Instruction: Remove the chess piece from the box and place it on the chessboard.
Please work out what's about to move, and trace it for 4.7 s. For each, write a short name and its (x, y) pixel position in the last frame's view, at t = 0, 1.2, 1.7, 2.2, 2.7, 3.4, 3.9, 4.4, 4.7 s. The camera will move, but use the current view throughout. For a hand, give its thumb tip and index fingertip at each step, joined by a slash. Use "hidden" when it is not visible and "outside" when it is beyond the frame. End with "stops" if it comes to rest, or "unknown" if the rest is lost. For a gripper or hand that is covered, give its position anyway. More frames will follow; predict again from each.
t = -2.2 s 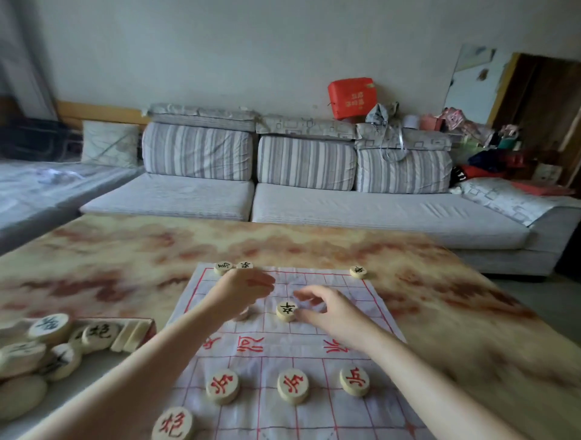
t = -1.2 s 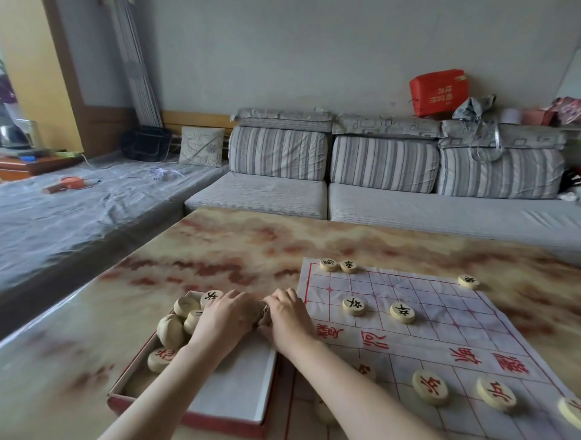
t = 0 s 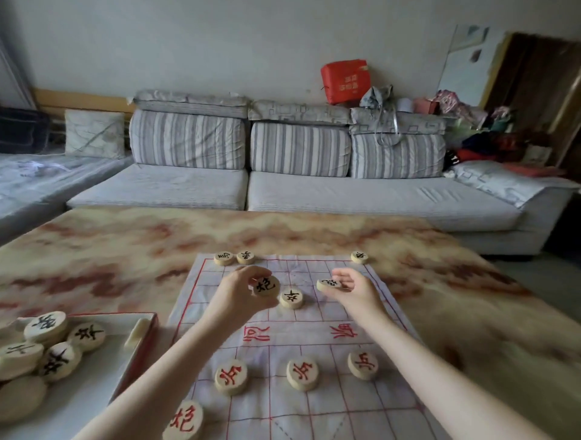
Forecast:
black cannon chess piece: (264, 286) (215, 278) (220, 281) stops
black cannon chess piece: (330, 286) (355, 281) stops
black soldier chess piece: (88, 336) (88, 336) (88, 336) (88, 336) (90, 332) (129, 313) (179, 302) (188, 297) (187, 297)
black soldier chess piece: (138, 333) (138, 333) (138, 333) (138, 333) (121, 328) (178, 312) (264, 311) (292, 299) (342, 292)
left hand: (277, 301)/(271, 273) (224, 291)/(216, 265) (211, 282)/(204, 262) (90, 335)/(94, 314) (102, 334)/(97, 311) (144, 331)/(139, 293) (189, 314)/(183, 282) (200, 304)/(189, 280) (226, 290)/(220, 270)
right hand: (317, 285)/(328, 273) (290, 280)/(284, 269) (276, 285)/(269, 275) (138, 327)/(137, 305) (125, 325)/(131, 316) (164, 339)/(174, 301) (252, 333)/(257, 300) (282, 313)/(286, 294) (329, 300)/(346, 286)

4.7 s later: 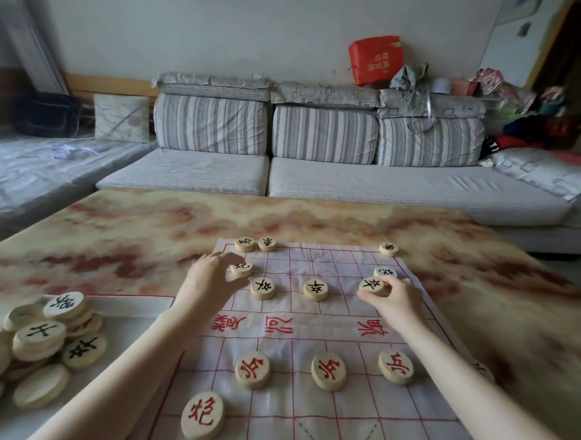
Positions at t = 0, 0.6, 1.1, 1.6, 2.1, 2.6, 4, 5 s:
black soldier chess piece: (84, 349) (84, 349) (84, 349) (88, 346) (202, 305) (412, 292) hidden (415, 297)
black advisor chess piece: (39, 337) (39, 337) (43, 335) (48, 333) (146, 301) (307, 288) (330, 248) (326, 249)
left hand: (248, 278)/(243, 256) (273, 290)/(268, 270) (83, 325)/(87, 302) (66, 343)/(60, 302) (158, 325)/(155, 278) (318, 304)/(313, 270) (336, 256)/(328, 235) (102, 315)/(118, 287)
right hand: (357, 293)/(375, 279) (343, 283)/(354, 269) (130, 341)/(132, 312) (84, 358)/(98, 323) (190, 315)/(202, 288) (402, 306)/(412, 286) (392, 271)/(387, 257) (186, 318)/(183, 296)

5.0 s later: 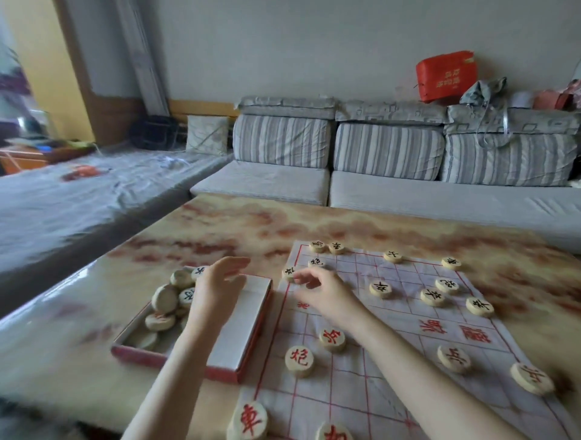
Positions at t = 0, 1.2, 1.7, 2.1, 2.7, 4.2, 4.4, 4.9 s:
black horse chess piece: hidden hidden (175, 334) (179, 335) (201, 314) (362, 268) (404, 260) (435, 257)
red soldier chess piece: hidden (213, 321) (219, 321) (222, 321) (293, 311) hidden (277, 323) (277, 323)
left hand: (241, 278)/(250, 262) (173, 315)/(189, 294) (184, 335)/(192, 305) (187, 332)/(192, 302) (213, 329)/(210, 281) (373, 277)/(367, 249) (410, 269)/(406, 249) (441, 264)/(433, 248)
right hand: (293, 288)/(290, 274) (221, 300)/(230, 307) (205, 333)/(215, 301) (211, 328)/(219, 301) (282, 323)/(290, 294) (394, 293)/(393, 277) (443, 290)/(442, 277) (484, 287)/(478, 274)

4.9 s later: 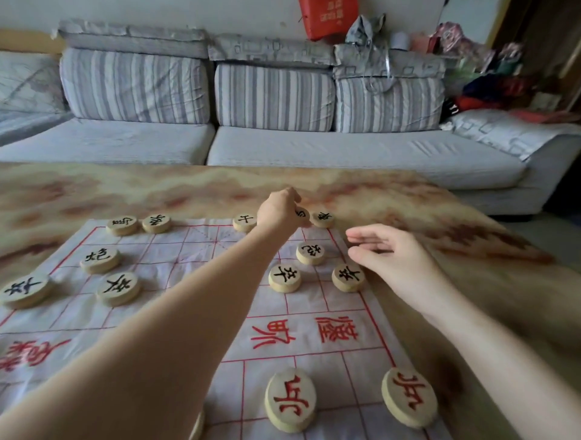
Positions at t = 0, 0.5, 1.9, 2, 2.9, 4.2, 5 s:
black elephant chess piece: hidden hidden hidden outside outside (126, 249) (236, 217)
black general chess piece: hidden hidden outside outside outside (212, 220) hidden
left hand: (308, 222)/(299, 201) (306, 208)/(287, 197) unknown
right hand: (348, 250)/(340, 231) (335, 247)/(328, 228) outside outside outside (200, 220)/(218, 211) (299, 215)/(294, 202)

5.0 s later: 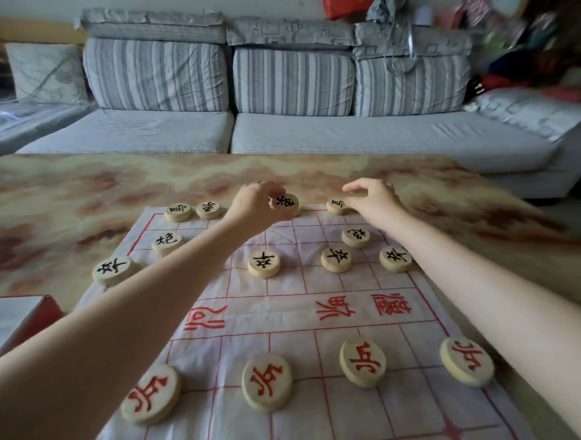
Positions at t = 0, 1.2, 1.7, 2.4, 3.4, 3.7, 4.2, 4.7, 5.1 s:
black elephant chess piece: (285, 203) hidden (314, 206) stops
black advisor chess piece: hidden hidden hidden outside outside (128, 223) (230, 204) (233, 210) (233, 210)
red advisor chess piece: outside outside outside outside (34, 286) (197, 258) (297, 229) (306, 240) (315, 289)
left hand: (296, 210)/(285, 191) (247, 198)/(249, 190) outside/(2, 246) outside outside (148, 237)/(140, 208) (241, 210)/(230, 189) (249, 209)/(232, 192) (232, 210)/(227, 204)
right hand: (343, 201)/(338, 189) (303, 221)/(295, 206) (109, 280)/(115, 254) outside outside/(36, 255) (172, 272)/(198, 228) (286, 243)/(293, 209) (295, 254)/(302, 219) (301, 314)/(307, 267)

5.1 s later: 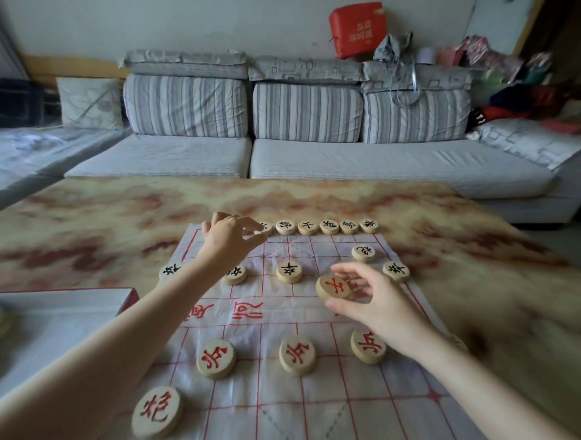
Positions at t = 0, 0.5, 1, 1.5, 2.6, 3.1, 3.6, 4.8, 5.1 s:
red advisor chess piece: (334, 287) outside outside hidden hidden hidden outside stops
red cannon chess piece: outside outside outside outside outside outside outside (376, 411) (432, 391)
left hand: (268, 229)/(263, 223) (244, 361)/(249, 339) outside outside outside outside outside outside/(382, 372) (456, 421)/(433, 360)
right hand: (323, 305)/(327, 271) outside/(360, 438) outside outside outside outside/(98, 412) outside outside outside

